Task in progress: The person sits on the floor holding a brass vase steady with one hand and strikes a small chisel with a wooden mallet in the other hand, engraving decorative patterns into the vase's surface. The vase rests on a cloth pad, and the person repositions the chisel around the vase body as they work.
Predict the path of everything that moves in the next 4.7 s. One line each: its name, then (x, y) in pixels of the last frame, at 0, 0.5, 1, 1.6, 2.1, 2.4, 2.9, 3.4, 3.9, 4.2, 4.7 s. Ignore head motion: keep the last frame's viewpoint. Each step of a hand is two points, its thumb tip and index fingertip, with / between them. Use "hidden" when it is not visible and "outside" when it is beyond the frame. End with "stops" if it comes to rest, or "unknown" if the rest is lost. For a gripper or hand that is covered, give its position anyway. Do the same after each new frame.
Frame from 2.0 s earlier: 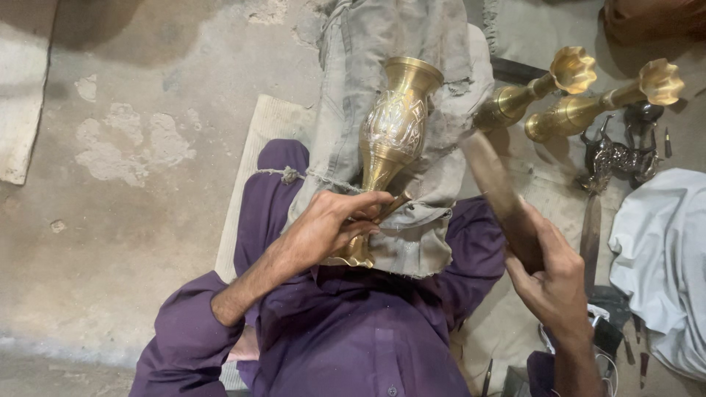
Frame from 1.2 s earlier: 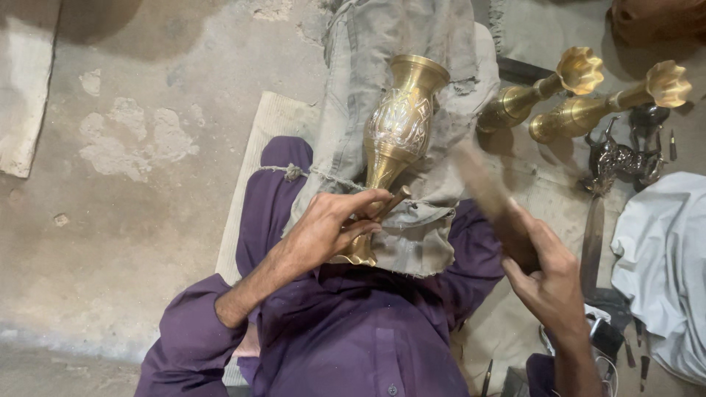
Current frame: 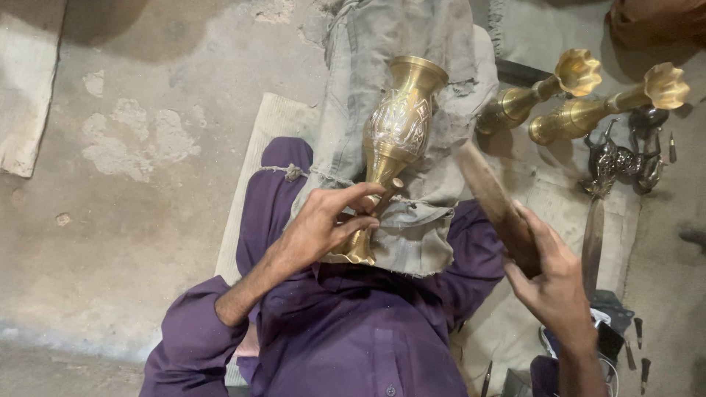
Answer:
wooden mallet stick: (499, 208) (473, 208) (469, 208) (457, 206) (468, 195) (465, 201) (453, 207) (449, 199) (442, 191) (467, 187) (458, 188)
right hand: (503, 260)/(517, 204) (488, 254)/(502, 214) (493, 257)/(496, 213) (492, 252)/(491, 210) (487, 253)/(488, 208) (483, 248)/(493, 205) (492, 247)/(489, 193) (482, 239)/(486, 193) (477, 236)/(479, 192) (478, 240)/(481, 191) (486, 240)/(488, 187)

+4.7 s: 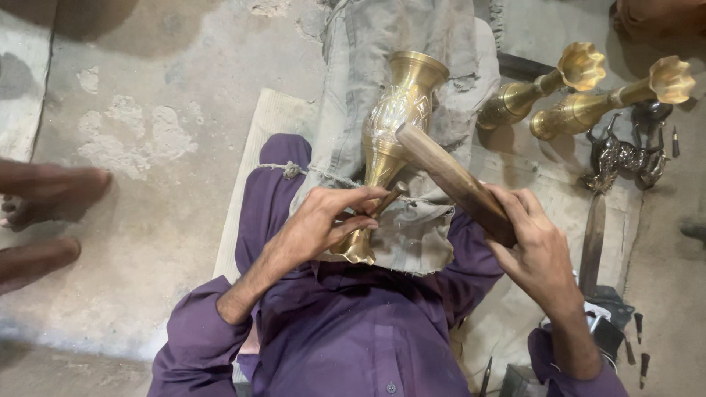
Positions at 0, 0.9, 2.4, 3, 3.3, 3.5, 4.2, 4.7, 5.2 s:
wooden mallet stick: (459, 185) (474, 176) (461, 195) (461, 205) (465, 204) (472, 199) (463, 202) stops
right hand: (486, 238)/(489, 184) (485, 232)/(487, 182) (493, 235)/(489, 185) (498, 243)/(489, 187) (501, 244)/(495, 189) (509, 245)/(501, 186) (506, 238)/(498, 181) (501, 236)/(493, 184) (507, 242)/(500, 188)

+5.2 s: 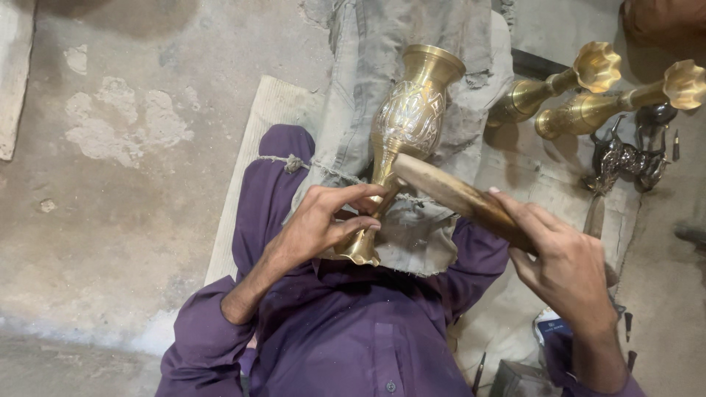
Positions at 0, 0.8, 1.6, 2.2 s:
right hand: (510, 244)/(506, 189) (516, 240)/(509, 183) (520, 245)/(508, 187) (521, 231)/(511, 179)

